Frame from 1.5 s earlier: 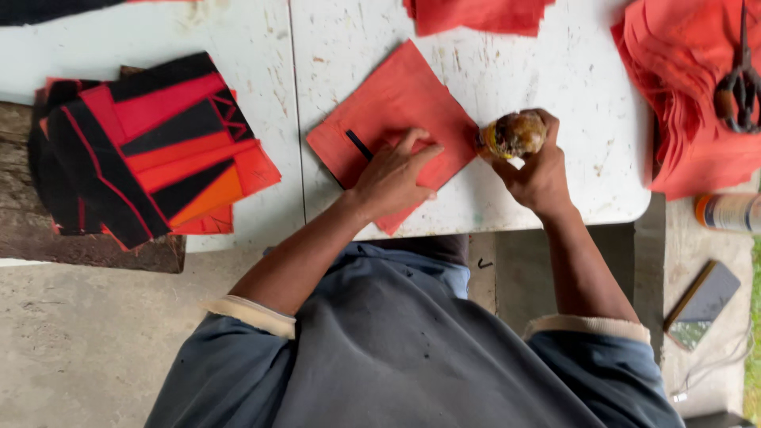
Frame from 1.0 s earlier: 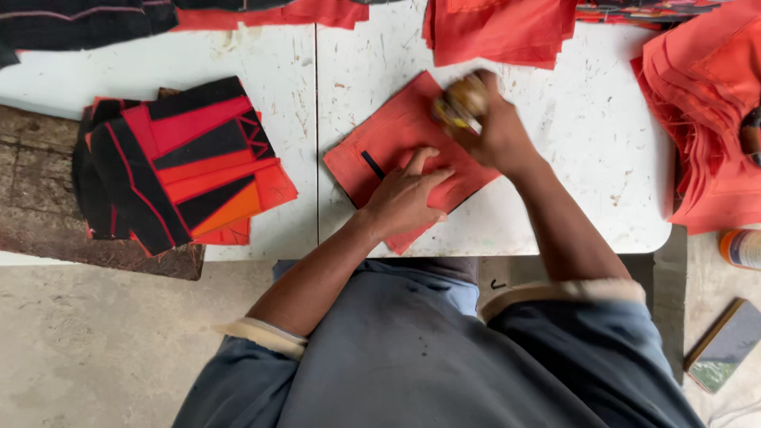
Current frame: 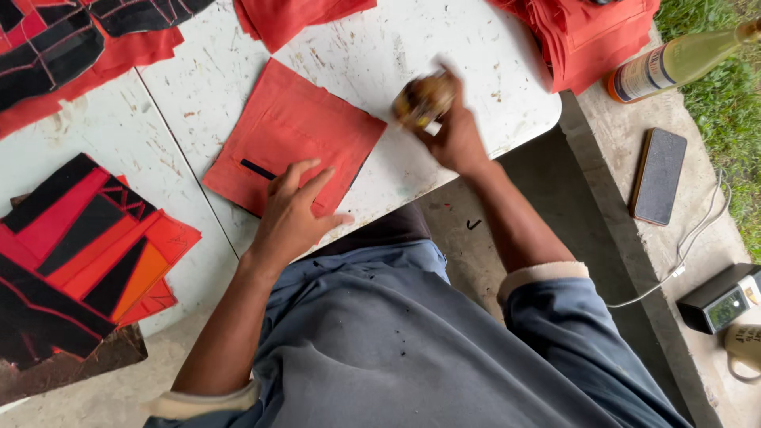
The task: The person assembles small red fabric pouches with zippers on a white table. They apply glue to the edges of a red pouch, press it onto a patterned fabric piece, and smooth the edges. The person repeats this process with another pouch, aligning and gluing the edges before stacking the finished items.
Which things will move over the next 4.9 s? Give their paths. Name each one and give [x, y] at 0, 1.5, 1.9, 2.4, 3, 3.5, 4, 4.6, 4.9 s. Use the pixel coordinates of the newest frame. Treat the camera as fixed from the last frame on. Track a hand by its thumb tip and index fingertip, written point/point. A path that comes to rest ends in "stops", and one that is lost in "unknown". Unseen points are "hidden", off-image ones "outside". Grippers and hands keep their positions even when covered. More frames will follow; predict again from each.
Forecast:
glue bottle with orange label: [422, 102] [427, 36] stops
patchwork panel with red zipper lining and tan patch: [294, 143] [297, 177] [85, 217] [71, 244] [65, 236] [47, 254] stops
stack of lined patchwork panels: [83, 262] [83, 262] [83, 262] [86, 236] [84, 229] hidden hidden hidden hidden
left hand: [347, 223]/[328, 169] [245, 186]/[208, 169] [11, 246]/outside [112, 337]/outside [109, 319]/[0, 288] [170, 5]/outside outside outside outside
right hand: [402, 128]/[437, 59] [361, 151]/[351, 134] [208, 193]/[199, 147] [175, 276]/[126, 192] [190, 244]/[147, 192] [291, 186]/[278, 158] [297, 184]/[286, 165] [238, 31]/outside [242, 8]/outside

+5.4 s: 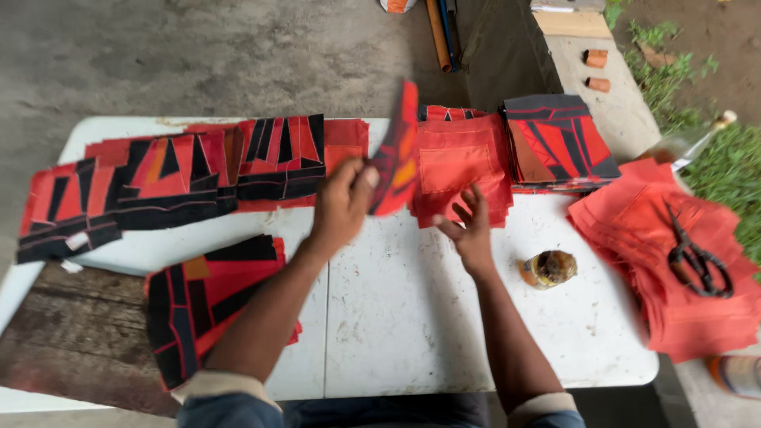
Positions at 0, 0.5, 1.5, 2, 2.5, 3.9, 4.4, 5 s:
red and black patchwork panel with orange stripe: [397, 150] [416, 344] [408, 312] [408, 312] [408, 312] hidden hidden hidden
red fabric lining with black zipper: [461, 166] [461, 166] [460, 174] [416, 147] [515, 335] [411, 309] stops
left hand: [373, 177]/[373, 174] [361, 257]/[375, 242] [457, 176]/[448, 179] [384, 144]/[393, 143] [404, 352]/[395, 305] [366, 265]/[355, 252] [363, 261]/[353, 248] [362, 257]/[359, 251]
right hand: [437, 218]/[472, 185] [485, 358]/[493, 354] [440, 226]/[458, 187] [461, 221]/[455, 213] [541, 367]/[531, 329] [445, 259]/[453, 250] [441, 260]/[449, 253] [441, 261]/[451, 255]

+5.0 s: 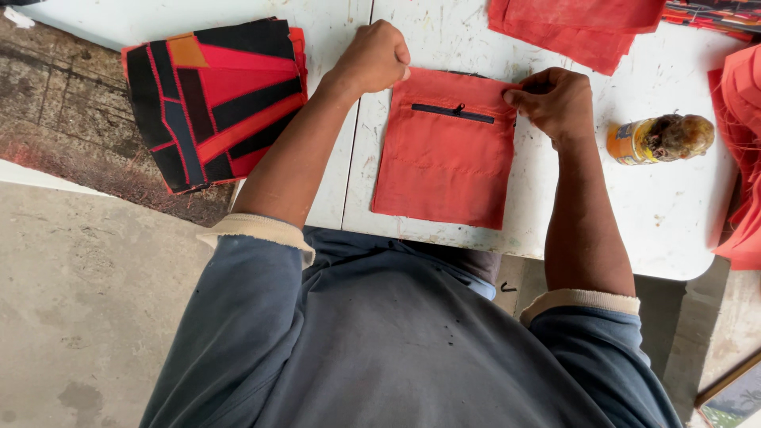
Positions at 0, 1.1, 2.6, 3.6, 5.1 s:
left hand: [405, 72]/[403, 62] [412, 78]/[404, 64] [407, 83]/[390, 62] [430, 105]/[449, 91] [390, 198]/[386, 181]
right hand: [508, 96]/[522, 91] [511, 95]/[522, 93] [510, 98]/[527, 90] [492, 123]/[474, 86] [509, 187]/[516, 185]

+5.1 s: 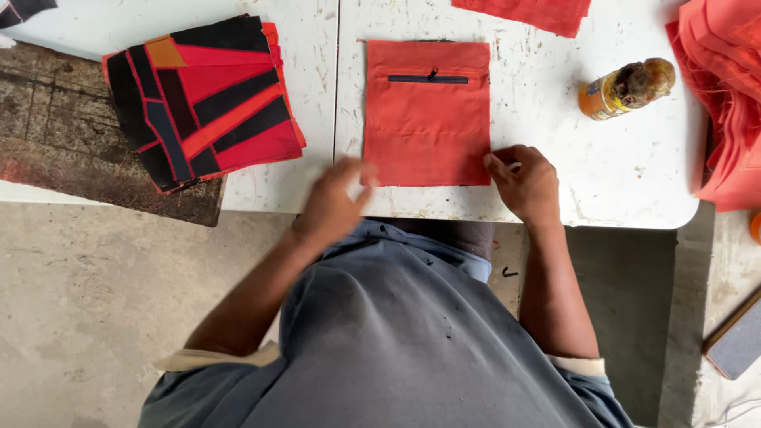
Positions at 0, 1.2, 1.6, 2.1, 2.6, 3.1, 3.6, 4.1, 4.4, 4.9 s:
red and black patchwork panel with orange stripe: hidden [429, 149] [429, 149] [418, 185] [430, 182] [435, 183] [438, 184] [441, 185] hidden hidden
red fabric lining with black zipper: [427, 114] [423, 104] [438, 68] [439, 126] [434, 116] [429, 102] [430, 122] [436, 109] [437, 121] [442, 113]
left hand: [375, 182]/[370, 166] [458, 222]/[459, 212] [354, 134]/[426, 123] [395, 137]/[404, 122] [396, 149]/[400, 119] [388, 142]/[398, 109] [378, 167]/[362, 129] [386, 161]/[369, 133] [382, 167]/[364, 136] [392, 157]/[381, 143]
right hand: [490, 160]/[498, 159] [494, 150]/[497, 145] [537, 119]/[534, 123] [492, 174]/[480, 147] [481, 157]/[473, 121] [481, 133]/[476, 131] [465, 176]/[475, 169] [482, 165]/[485, 168] [473, 180]/[491, 167] [486, 166]/[490, 168]

